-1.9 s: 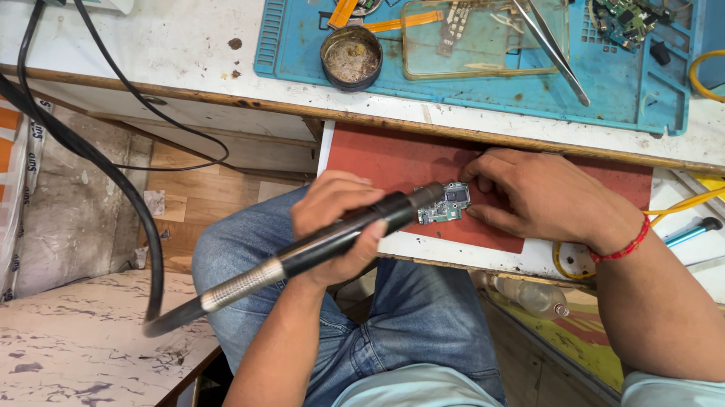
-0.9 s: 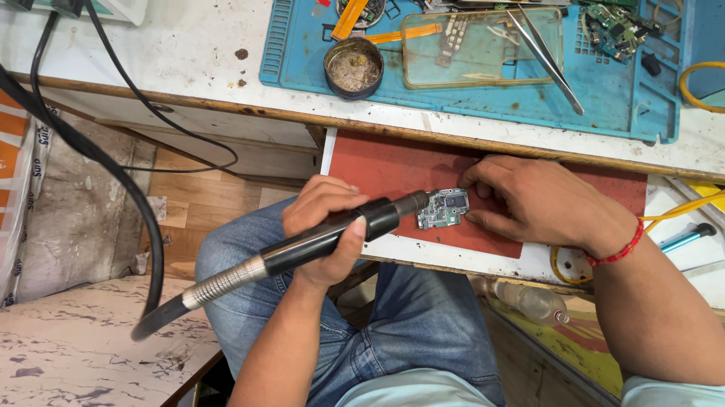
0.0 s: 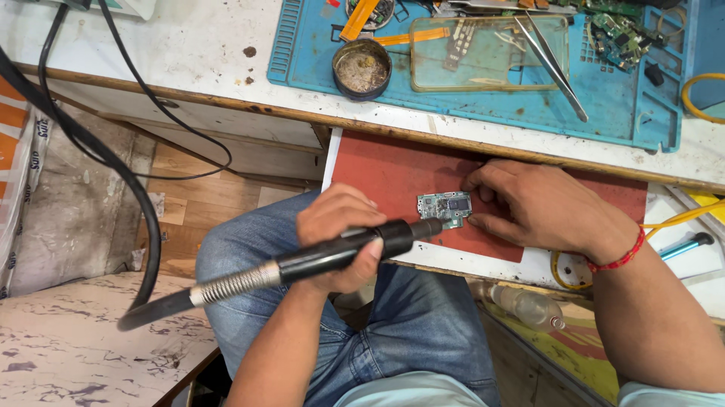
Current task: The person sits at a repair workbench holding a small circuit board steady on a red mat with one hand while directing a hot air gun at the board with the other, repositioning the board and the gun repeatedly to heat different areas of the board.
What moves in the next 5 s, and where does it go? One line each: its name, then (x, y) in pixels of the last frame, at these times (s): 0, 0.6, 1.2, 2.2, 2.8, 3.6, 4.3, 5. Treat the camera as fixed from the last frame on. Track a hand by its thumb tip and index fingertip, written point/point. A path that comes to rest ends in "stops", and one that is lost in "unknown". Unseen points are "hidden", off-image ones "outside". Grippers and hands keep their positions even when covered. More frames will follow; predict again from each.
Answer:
black hot air gun: (326, 258) (320, 252) (313, 248) (316, 250) (321, 254) (325, 253) (325, 252) (316, 237)
left hand: (378, 236)/(374, 216) (378, 225)/(370, 207) (372, 225)/(367, 208) (372, 231)/(369, 211) (376, 227)/(371, 209) (376, 225)/(372, 204) (377, 232)/(374, 209) (370, 217)/(365, 195)

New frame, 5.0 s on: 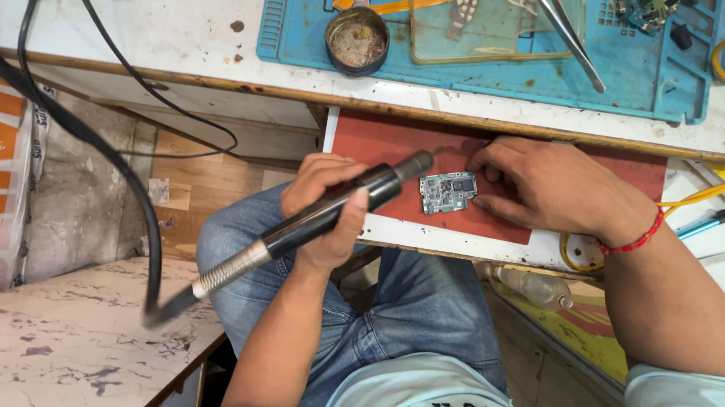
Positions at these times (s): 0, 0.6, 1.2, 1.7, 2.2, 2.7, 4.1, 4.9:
black hot air gun: (315, 222) (328, 232) (336, 233) (332, 230) (342, 230) (332, 224) (314, 228) (316, 223)
left hand: (370, 199)/(365, 177) (390, 214)/(383, 185) (395, 225)/(391, 198) (390, 215)/(384, 189) (396, 219)/(390, 187) (389, 212)/(385, 185) (375, 207)/(370, 183) (375, 203)/(369, 180)
right hand: (479, 206)/(473, 169) (477, 206)/(474, 168) (480, 206)/(473, 167) (481, 205)/(472, 167) (478, 206)/(472, 167) (581, 95)/(617, 83) (475, 213)/(460, 156) (479, 205)/(462, 166)

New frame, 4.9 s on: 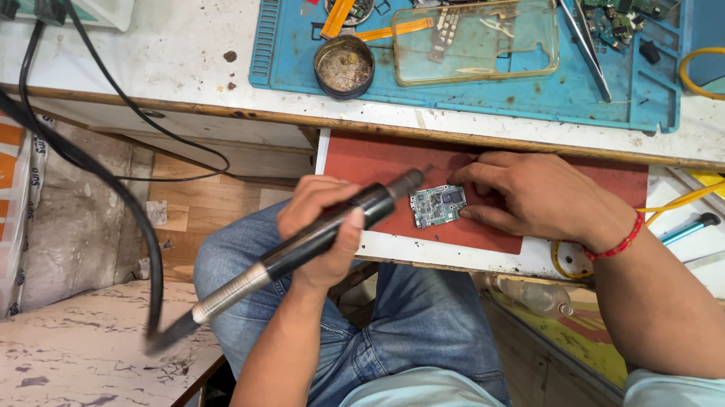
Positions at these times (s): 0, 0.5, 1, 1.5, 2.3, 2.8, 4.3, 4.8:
black hot air gun: (310, 241) (310, 241) (305, 242) (308, 254) (304, 252) (324, 252) (302, 261) (301, 242)
left hand: (367, 219)/(360, 197) (365, 218)/(358, 197) (360, 220)/(356, 200) (363, 233)/(359, 215) (359, 222)/(353, 204) (374, 227)/(369, 203) (354, 234)/(350, 217) (356, 219)/(351, 201)

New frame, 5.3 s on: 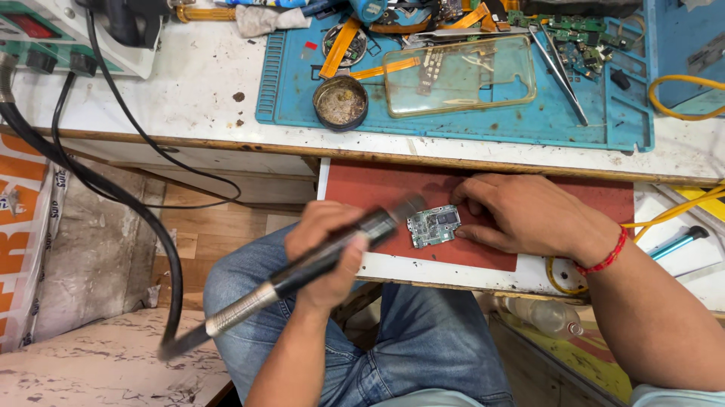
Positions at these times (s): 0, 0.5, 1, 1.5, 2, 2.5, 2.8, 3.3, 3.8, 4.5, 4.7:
black hot air gun: (317, 262) (327, 271) (332, 272) (334, 273) (334, 276) (331, 274) (335, 273) (336, 277) (327, 277) (331, 268) (327, 261)
left hand: (364, 239)/(356, 216) (377, 249)/(370, 226) (382, 250)/(373, 226) (383, 254)/(374, 229) (385, 260)/(378, 233) (381, 258)/(377, 232) (383, 255)/(376, 227) (386, 265)/(381, 240) (380, 260)/(376, 236) (388, 256)/(380, 225) (385, 248)/(376, 220)

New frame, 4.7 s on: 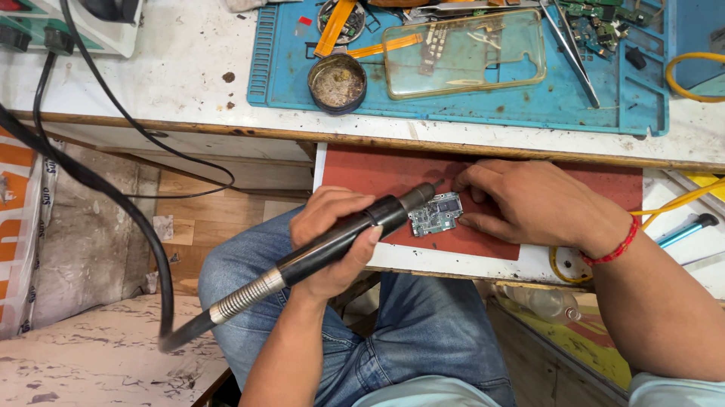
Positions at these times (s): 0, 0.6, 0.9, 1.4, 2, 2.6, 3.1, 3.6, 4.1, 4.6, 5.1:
black hot air gun: (324, 249) (334, 261) (324, 262) (310, 256) (311, 269) (319, 275) (320, 273) (309, 275) (312, 269) (326, 257) (328, 254)
left hand: (384, 236)/(374, 207) (389, 245)/(381, 216) (378, 243)/(373, 218) (367, 237)/(363, 218) (364, 240)/(359, 221) (369, 248)/(365, 228) (369, 248)/(365, 227) (364, 244)/(358, 226) (367, 241)/(360, 222) (380, 239)/(370, 214) (380, 237)/(372, 210)

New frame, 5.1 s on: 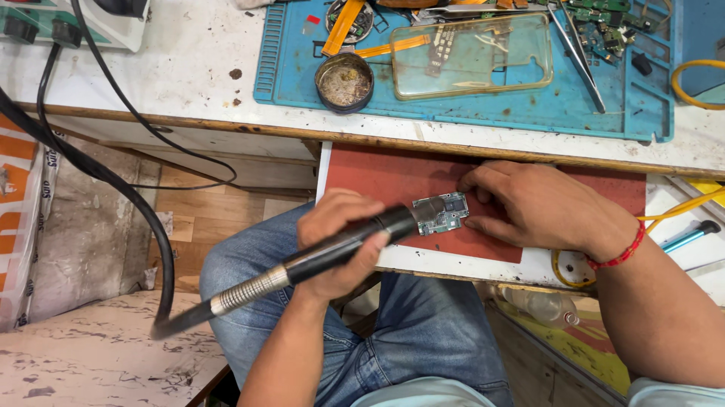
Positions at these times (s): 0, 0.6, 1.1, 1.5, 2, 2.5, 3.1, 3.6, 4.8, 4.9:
black hot air gun: (331, 253) (323, 249) (328, 252) (335, 261) (337, 259) (329, 254) (340, 258) (323, 253) (317, 263) (315, 263)
left hand: (383, 237)/(375, 210) (380, 232)/(372, 208) (383, 238)/(375, 211) (389, 246)/(383, 219) (392, 249)/(385, 219) (387, 243)/(380, 214) (391, 248)/(387, 220) (375, 230)/(366, 209) (369, 239)/(364, 218) (372, 243)/(367, 221)

